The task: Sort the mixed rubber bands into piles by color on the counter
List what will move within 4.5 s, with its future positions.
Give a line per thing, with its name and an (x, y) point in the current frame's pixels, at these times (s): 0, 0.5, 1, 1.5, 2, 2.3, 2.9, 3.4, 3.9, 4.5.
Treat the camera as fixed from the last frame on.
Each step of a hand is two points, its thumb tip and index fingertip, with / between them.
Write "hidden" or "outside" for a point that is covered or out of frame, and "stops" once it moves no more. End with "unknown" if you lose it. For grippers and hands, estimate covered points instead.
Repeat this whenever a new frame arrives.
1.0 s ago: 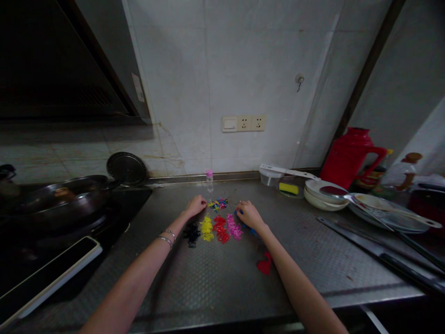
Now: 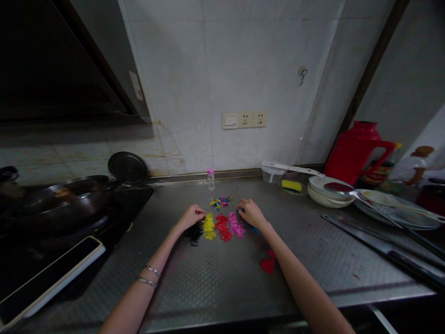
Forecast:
pink rubber band: hidden hidden (226, 201) (233, 211) (234, 211) (233, 211) (233, 212) (232, 211) (229, 206) (218, 214)
left hand: (203, 215)/(206, 215) (192, 209)/(195, 211) (191, 209)/(194, 210) (192, 209)/(195, 211) (192, 210)/(195, 211) (192, 210)/(195, 211) (193, 210)/(195, 211) (192, 210)/(195, 211) (196, 208)/(198, 207) (218, 218)/(220, 213)
right hand: (240, 210)/(238, 210) (235, 208)/(233, 205) (228, 203)/(229, 204) (234, 212)/(232, 212) (236, 211)/(234, 211) (234, 213)/(233, 212) (233, 212)/(232, 213) (233, 211)/(232, 212) (232, 209)/(229, 208) (221, 216)/(217, 216)

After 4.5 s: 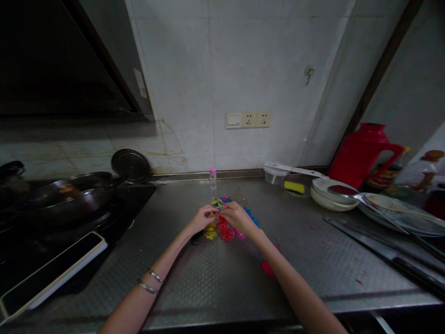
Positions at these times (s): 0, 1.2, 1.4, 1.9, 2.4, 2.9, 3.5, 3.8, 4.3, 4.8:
pink rubber band: (219, 213) (220, 215) (221, 213) (233, 210) hidden hidden hidden hidden hidden hidden
red rubber band: (217, 215) (217, 216) (218, 217) (227, 220) hidden hidden hidden hidden hidden hidden
yellow rubber band: hidden hidden hidden hidden hidden (213, 202) (212, 201) (209, 202) (208, 215) hidden
left hand: (219, 218)/(221, 213) (217, 217)/(219, 217) (217, 218)/(219, 219) (222, 224)/(228, 222) (216, 214)/(224, 212) (210, 204)/(212, 203) (210, 203)/(211, 203) (206, 204)/(207, 204) (206, 216)/(210, 211) (195, 210)/(197, 208)
right hand: (222, 216)/(219, 216) (223, 216)/(220, 216) (226, 214)/(222, 213) (236, 211)/(234, 212) (239, 213)/(235, 212) (239, 213)/(235, 213) (238, 213)/(235, 214) (238, 213)/(235, 214) (237, 214)/(234, 215) (233, 212)/(230, 209)

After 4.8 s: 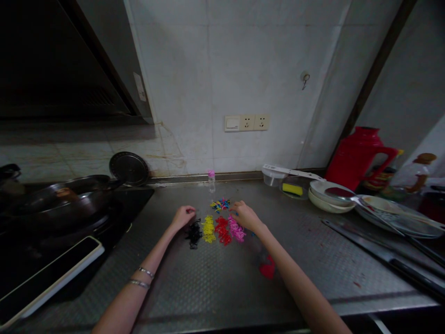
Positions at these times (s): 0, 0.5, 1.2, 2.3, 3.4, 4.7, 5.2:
left hand: (194, 213)/(196, 211) (192, 209)/(193, 211) (191, 207)/(192, 213) (205, 208)/(207, 205) (208, 205)/(210, 206) (196, 213)/(197, 211) (194, 214)/(195, 213)
right hand: (232, 215)/(229, 212) (216, 205)/(217, 204) (216, 200)/(215, 202) (223, 208)/(222, 209) (227, 208)/(227, 210) (227, 208)/(223, 205) (225, 208)/(224, 207)

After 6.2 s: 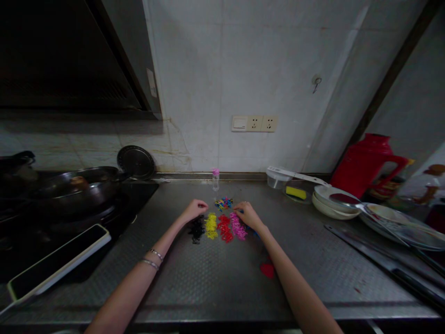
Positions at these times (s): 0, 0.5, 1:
left hand: (207, 209)/(209, 209) (218, 210)/(219, 212) (216, 205)/(217, 205)

